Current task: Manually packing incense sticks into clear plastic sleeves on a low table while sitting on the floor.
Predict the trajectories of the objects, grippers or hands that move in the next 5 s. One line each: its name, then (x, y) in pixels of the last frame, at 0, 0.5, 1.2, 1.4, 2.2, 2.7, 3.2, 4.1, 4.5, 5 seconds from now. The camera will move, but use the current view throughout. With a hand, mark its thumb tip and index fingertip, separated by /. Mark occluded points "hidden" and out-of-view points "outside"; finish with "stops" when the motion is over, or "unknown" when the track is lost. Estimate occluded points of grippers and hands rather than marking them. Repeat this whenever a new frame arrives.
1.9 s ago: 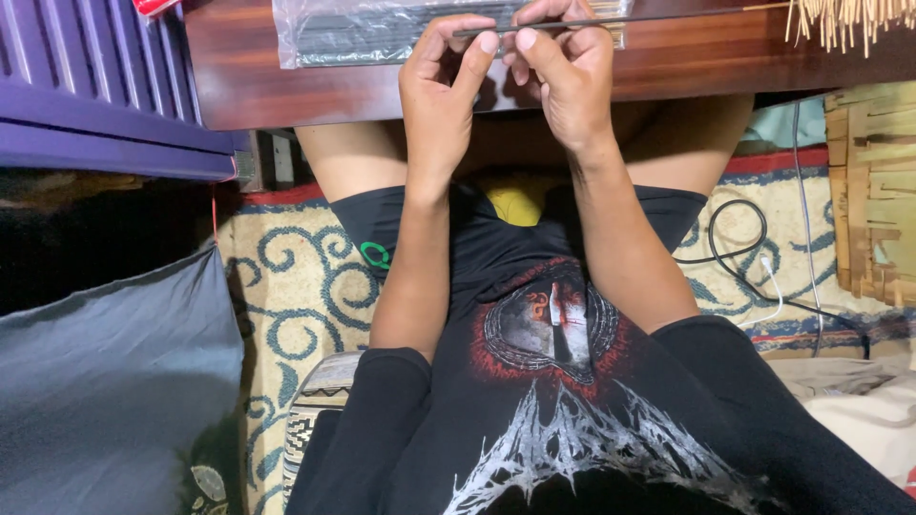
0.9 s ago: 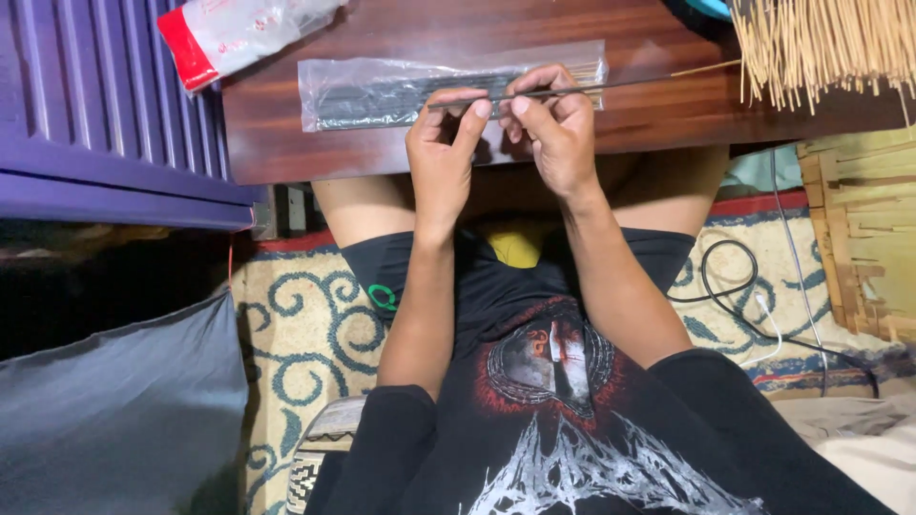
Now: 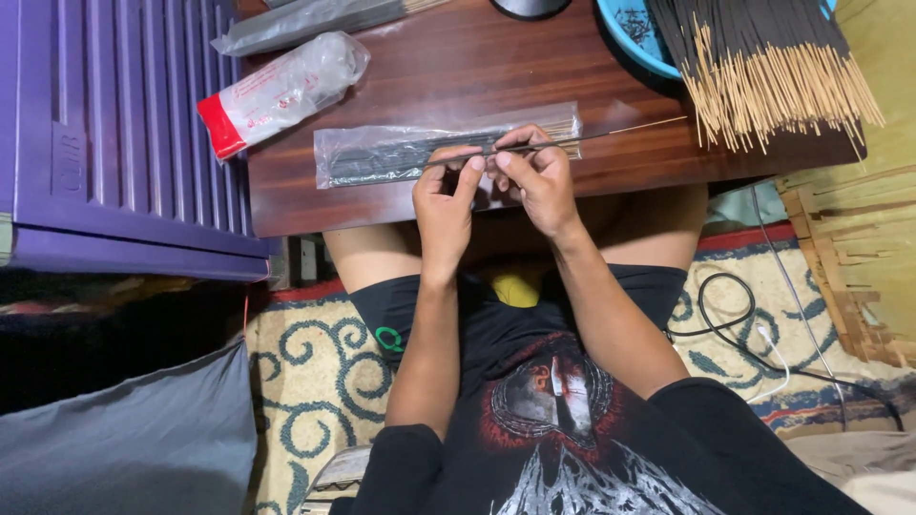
black incense stick with bamboo end: (555, 142) (545, 143) (533, 146) (522, 149) (494, 155) (478, 157) (465, 158) (452, 165) stops

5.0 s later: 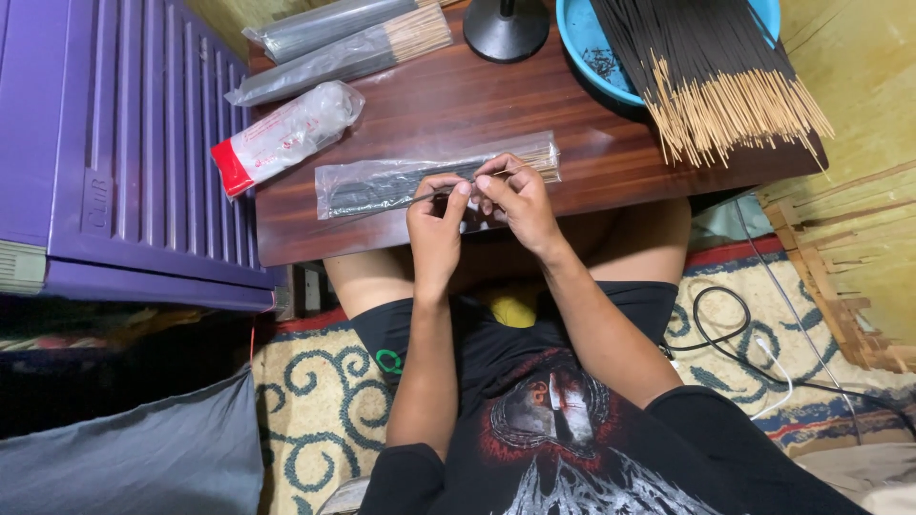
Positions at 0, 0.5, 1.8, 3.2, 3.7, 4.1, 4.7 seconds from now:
black incense stick with bamboo end: (449, 189) (468, 182) (504, 168) (536, 165) (540, 165) stops
left hand: (473, 188)/(470, 188) (469, 188)/(466, 185) (457, 183)/(454, 177) stops

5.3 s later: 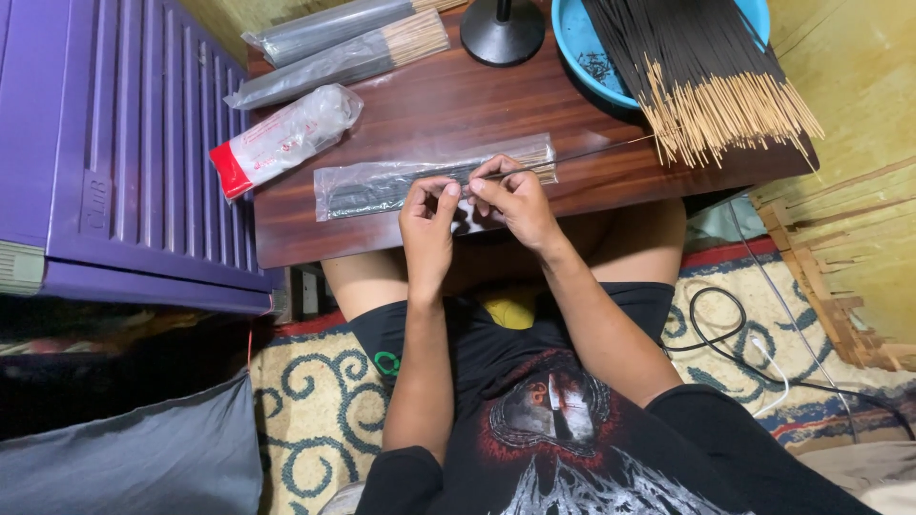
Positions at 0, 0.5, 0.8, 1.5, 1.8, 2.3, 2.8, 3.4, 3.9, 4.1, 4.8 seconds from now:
black incense stick with bamboo end: (544, 164) (547, 165) (543, 166) (540, 165) (542, 162) (544, 161) (539, 154) (534, 148) (525, 137) (518, 135) (516, 141)
left hand: (458, 188)/(455, 183) (465, 191)/(462, 185) (464, 192)/(457, 178) (452, 191)/(450, 186) (456, 191)/(449, 179) (451, 188)/(447, 181) (447, 181)/(443, 176) (451, 172)/(451, 163) (448, 174)/(446, 168) (444, 168)/(444, 166) (433, 166)/(429, 161)
right hand: (474, 181)/(474, 180) (470, 186)/(471, 180) (473, 185)/(471, 181) (475, 184)/(474, 176) (476, 181)/(474, 177) (481, 177)/(479, 174) (488, 169)/(484, 168) (487, 165)/(485, 161) (482, 162)/(483, 157) (486, 158)/(485, 158) (490, 153)/(492, 154)

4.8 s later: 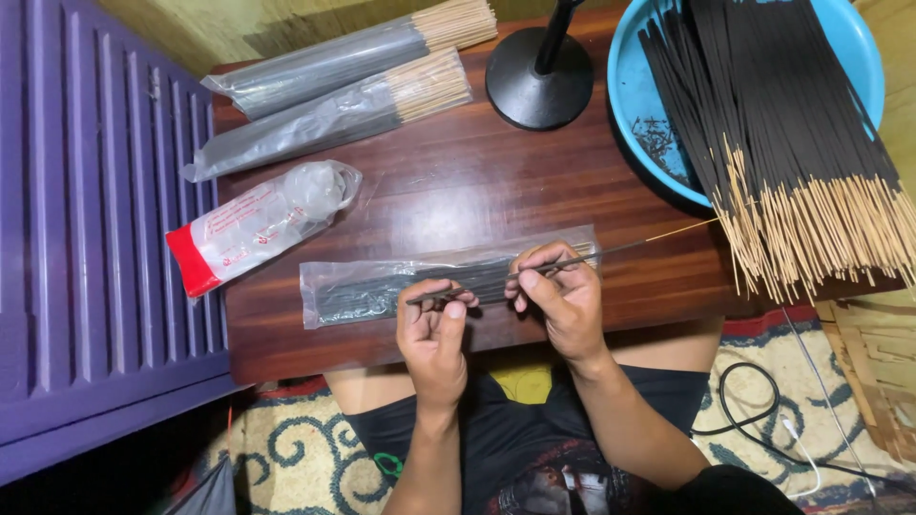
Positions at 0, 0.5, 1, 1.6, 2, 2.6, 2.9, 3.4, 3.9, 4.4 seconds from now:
black incense stick with bamboo end: (561, 263) (573, 260) (581, 265) (579, 265) (581, 267) (579, 272) (570, 285) (598, 260) (664, 260) (659, 255)
clear plastic sleeve partly filled with incense sticks: (448, 282) (448, 282) (448, 282) (448, 282) (448, 282) (448, 282) (448, 282) (448, 282) (450, 298) (406, 312)
left hand: (457, 299)/(449, 283) (460, 297)/(458, 286) (455, 289)/(462, 278) (456, 293)/(459, 281) (456, 298)/(461, 281) (453, 308)/(450, 296) (447, 316)/(445, 302) (436, 322)/(421, 284) (458, 320)/(460, 314) (474, 326)/(460, 292)
right hand: (526, 272)/(526, 267) (533, 264)/(530, 255) (542, 266)/(536, 251) (562, 261)/(557, 249) (570, 261)/(566, 246) (614, 259)/(606, 241) (648, 263)/(641, 248) (718, 271)/(725, 256) (778, 270)/(785, 261) (770, 260)/(778, 252)

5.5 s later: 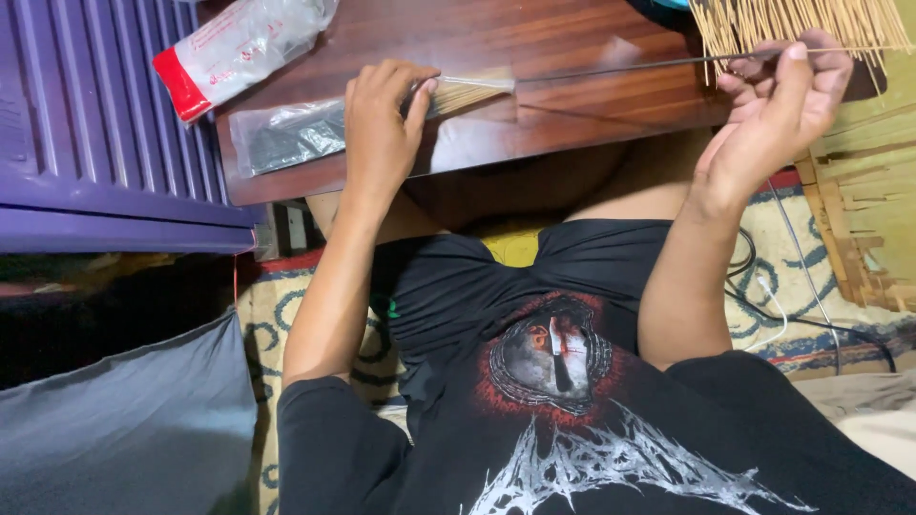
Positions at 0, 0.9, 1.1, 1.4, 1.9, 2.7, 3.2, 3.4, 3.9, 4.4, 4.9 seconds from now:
black incense stick with bamboo end: (690, 60) (628, 67) (654, 61) (666, 61) (689, 57) (568, 71) (508, 85) (512, 81) hidden hidden hidden
clear plastic sleeve partly filled with incense sticks: (372, 123) (371, 126) (367, 120) (368, 119) (371, 123) (384, 128) (387, 133) (390, 133) (385, 132) (392, 131) (395, 132)
left hand: (435, 86)/(435, 76) (472, 96)/(471, 88) (464, 86)/(465, 75) (460, 76)/(459, 69) (460, 83)/(461, 76) (478, 84)/(476, 77) (483, 88)/(485, 80) (486, 87)/(488, 80) (489, 86)/(492, 79) (491, 83)/(497, 76) (491, 80)/(499, 74)
right hand: (800, 54)/(811, 41) (731, 51)/(745, 37) (763, 49)/(775, 35) (768, 53)/(780, 41) (802, 57)/(815, 45) (615, 61)/(643, 45) (564, 75)/(646, 31) (563, 69)/(668, 28) (529, 80)/(538, 48) (513, 94)/(548, 40) (525, 90)/(560, 36)

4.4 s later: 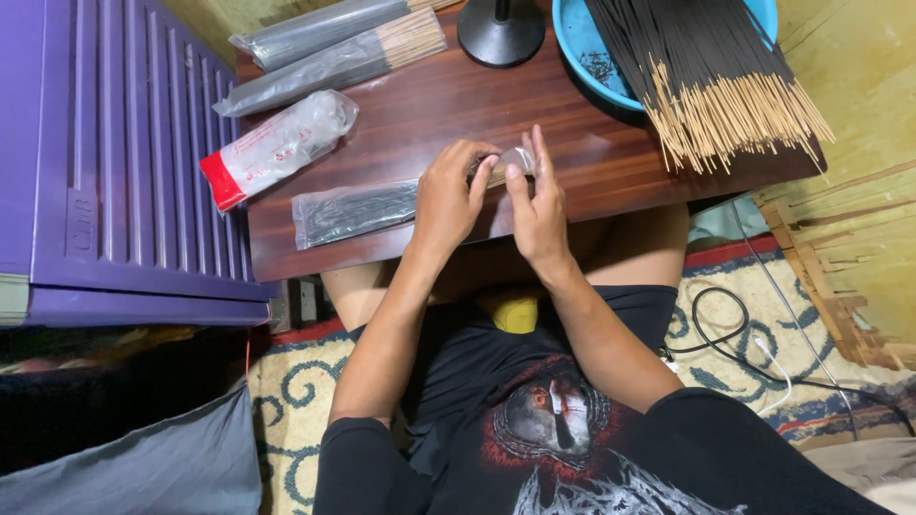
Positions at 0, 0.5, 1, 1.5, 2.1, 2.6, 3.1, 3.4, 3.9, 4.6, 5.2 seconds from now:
clear plastic sleeve partly filled with incense sticks: (412, 200) (415, 201) (424, 203) (435, 197) (438, 197) (448, 195) stops
left hand: (493, 161)/(498, 156) (493, 159)/(499, 154) (506, 165)/(511, 159) (373, 182)/(363, 174) (388, 185)/(371, 186) (384, 185)/(369, 179) (391, 182)/(374, 176) (461, 151)/(452, 143) (670, 66)/(679, 55) (693, 51)/(705, 31) (616, 90)/(605, 49)
right hand: (513, 169)/(539, 127) (522, 166)/(549, 124) (519, 171)/(517, 152) (536, 157)/(537, 150) (531, 146)/(529, 133) (553, 151)/(555, 132) (552, 152)/(565, 124) (587, 148)/(589, 131) (716, 70)/(737, 65) (736, 66)/(743, 73) (738, 132)/(739, 130)

